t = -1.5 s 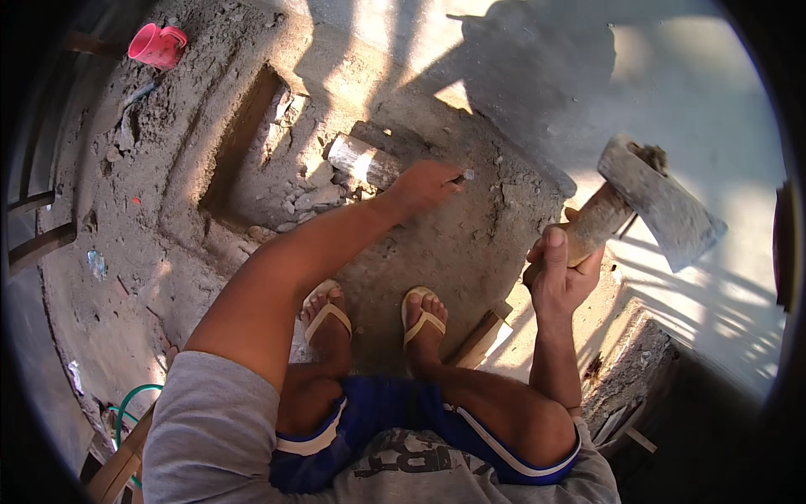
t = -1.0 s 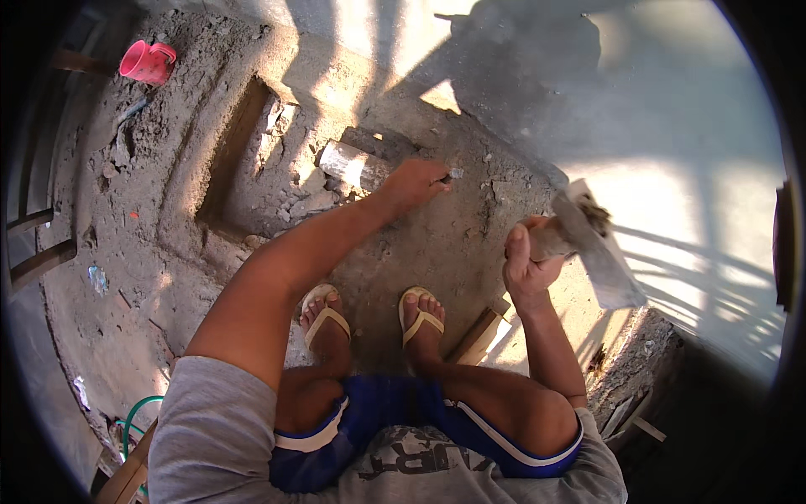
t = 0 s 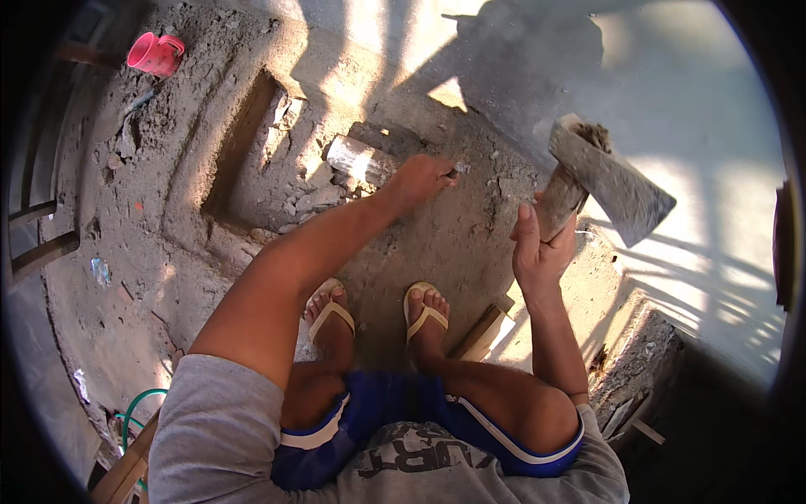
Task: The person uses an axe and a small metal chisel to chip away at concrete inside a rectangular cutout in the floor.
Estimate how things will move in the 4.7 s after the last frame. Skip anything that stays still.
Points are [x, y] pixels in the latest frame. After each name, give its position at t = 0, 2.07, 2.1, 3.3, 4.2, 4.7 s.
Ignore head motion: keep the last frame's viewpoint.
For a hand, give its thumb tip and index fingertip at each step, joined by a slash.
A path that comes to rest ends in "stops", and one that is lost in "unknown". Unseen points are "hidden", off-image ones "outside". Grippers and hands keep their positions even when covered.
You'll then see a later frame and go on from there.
axe with wooden handle: [573, 189] [518, 214] [518, 216] [487, 161] [492, 174] [544, 147]
small metal chisel: [455, 171] [438, 154] [442, 157] [461, 162] [461, 170] [462, 170]
left hand: [456, 184]/[449, 176] [445, 151]/[440, 153] [447, 158]/[442, 160] [460, 168]/[456, 163] [465, 182]/[456, 176] [462, 178]/[459, 170]
right hand: [505, 207]/[521, 202] [508, 247]/[508, 247] [507, 248]/[507, 248] [506, 199]/[520, 186] [503, 211]/[515, 202] [524, 203]/[532, 203]

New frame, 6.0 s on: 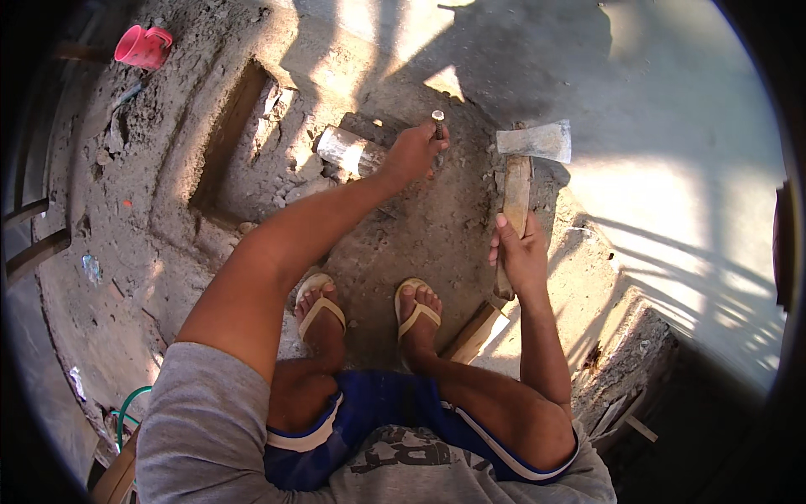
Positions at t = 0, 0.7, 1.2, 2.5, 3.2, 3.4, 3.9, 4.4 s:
axe with wooden handle: [518, 183] [467, 117] [489, 108] [502, 154] [500, 160] [482, 131] [485, 151] [492, 158]
small metal chisel: [440, 132] [446, 141] [453, 144] [454, 143] [431, 135] [447, 138] [461, 150] [452, 144]
left hand: [445, 142]/[442, 141] [447, 149]/[445, 147] [450, 152]/[449, 149] [451, 158]/[451, 155] [439, 137]/[436, 137] [449, 148]/[447, 146] [454, 156]/[453, 152] [453, 159]/[451, 154]
right hand: [498, 215]/[499, 221] [493, 165]/[510, 152] [508, 155]/[521, 146] [498, 200]/[509, 203] [486, 200]/[494, 207] [485, 178]/[497, 182] [489, 191]/[503, 186] [487, 205]/[496, 206]

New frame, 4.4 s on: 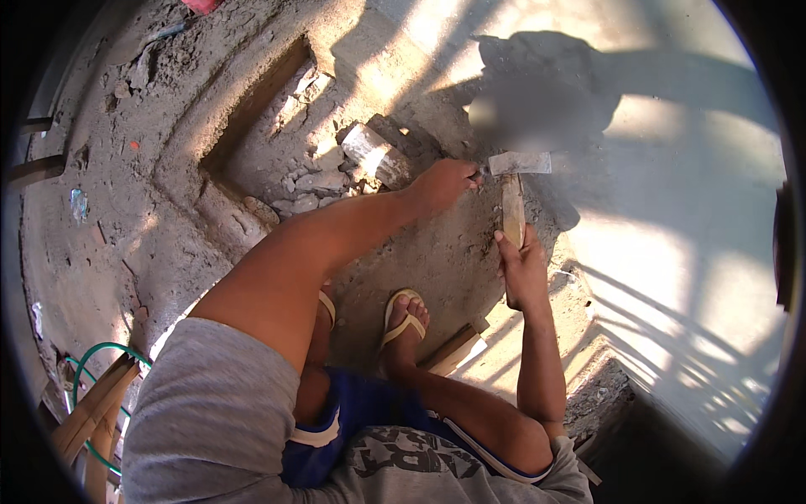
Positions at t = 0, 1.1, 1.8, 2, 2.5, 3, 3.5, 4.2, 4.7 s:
axe with wooden handle: [513, 198] [528, 171] [543, 156] [576, 207] [585, 199] [555, 199] [502, 175] [675, 179] [590, 192]
small metal chisel: [476, 175] [466, 167] [472, 181] [476, 181] [443, 154] [465, 154] [466, 162] [468, 163] [483, 166]
left hand: [474, 189]/[472, 183] [466, 179]/[462, 177] [469, 190]/[469, 184] [472, 189]/[470, 184] [452, 156]/[451, 153] [469, 166]/[468, 164] [469, 171]/[468, 169] [474, 171]/[472, 169] [475, 176]/[474, 174]
right hand: [498, 239]/[505, 242] [522, 211]/[540, 202] [522, 206]/[531, 210] [539, 224]/[552, 216] [547, 229]/[552, 220] [530, 231]/[529, 235] [500, 213]/[512, 218] [584, 189]/[602, 161] [546, 205]/[556, 197]

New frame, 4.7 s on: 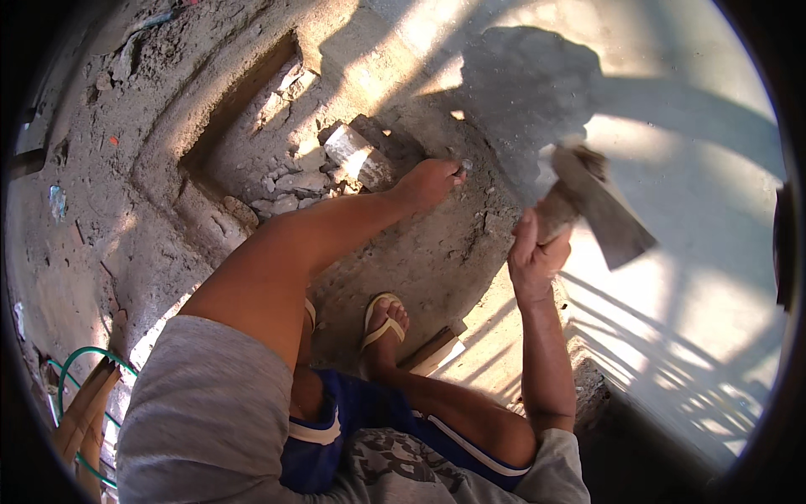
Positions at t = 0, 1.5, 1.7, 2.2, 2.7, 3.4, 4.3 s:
axe with wooden handle: [569, 202] [465, 259] [450, 264] [440, 268] [440, 266] [588, 233] [514, 220]
small metal chisel: [461, 169] [473, 192] [435, 152] [423, 154] [447, 162] [471, 173] [471, 190]
left hand: [453, 178]/[452, 176] [465, 198]/[468, 187] [439, 166]/[437, 158] [429, 154]/[430, 154] [453, 170]/[452, 171] [466, 184]/[460, 180] [461, 196]/[462, 190]
right hand: [526, 214]/[536, 205] [451, 279]/[449, 287] [439, 288]/[439, 296] [426, 291]/[429, 298] [430, 291]/[432, 295] [535, 239]/[550, 234] [491, 246]/[497, 250]

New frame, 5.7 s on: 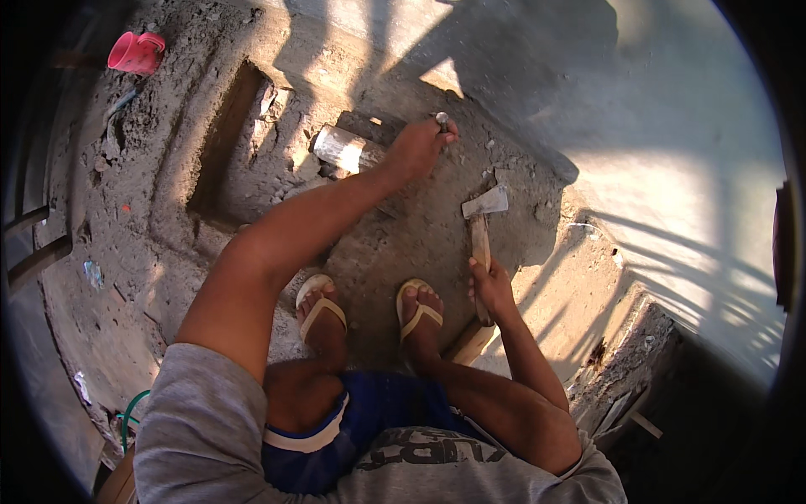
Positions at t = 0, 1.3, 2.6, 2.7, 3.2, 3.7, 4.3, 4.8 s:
axe with wooden handle: [480, 236] [642, 169] [469, 241] [474, 241] [483, 236] [488, 226] [482, 229] [442, 160]
small metal chisel: [443, 127] [459, 142] [347, 172] [340, 199] [336, 261] [352, 192] [394, 180] [413, 176]
left hand: [451, 136]/[450, 135] [463, 152]/[455, 147] [353, 167]/[353, 167] [338, 183]/[339, 183] [333, 254]/[335, 252] [354, 194]/[361, 192] [402, 183]/[403, 182] [419, 189]/[418, 184]
right hand: [472, 261]/[471, 267] [565, 189]/[560, 187] [460, 281]/[465, 277] [462, 281]/[465, 278] [490, 281]/[500, 265] [502, 267]/[511, 247] [495, 247]/[497, 264] [456, 218]/[466, 192]

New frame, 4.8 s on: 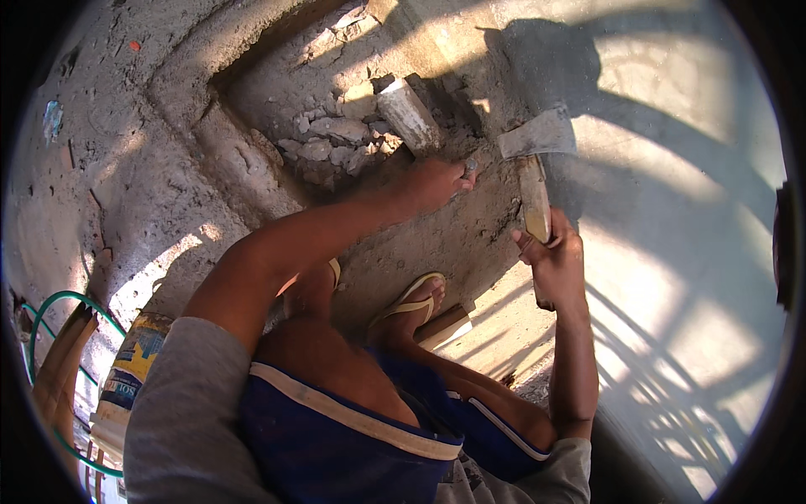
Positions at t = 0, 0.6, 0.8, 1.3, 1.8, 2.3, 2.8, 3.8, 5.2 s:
axe with wooden handle: [533, 184] [633, 180] [640, 266] [541, 224] [518, 216] [531, 210] [527, 215] [520, 211] [492, 207]
small metal chisel: [467, 171] [471, 182] [475, 181] [480, 187] [475, 189] [473, 187] [475, 189] [448, 170] [460, 191]
left hand: [470, 185]/[466, 179] [472, 191]/[466, 190] [471, 190]/[465, 186] [477, 198]/[469, 190] [473, 200]/[469, 189] [471, 199]/[469, 192] [470, 204]/[465, 192] [451, 174]/[449, 174] [461, 193]/[463, 189]
right hand: [524, 235]/[536, 218] [584, 227]/[601, 213] [576, 247]/[600, 235] [542, 250]/[558, 243] [515, 252]/[530, 240] [525, 253]/[542, 244] [520, 259]/[531, 249] [509, 256]/[514, 248] [515, 245]/[531, 226]

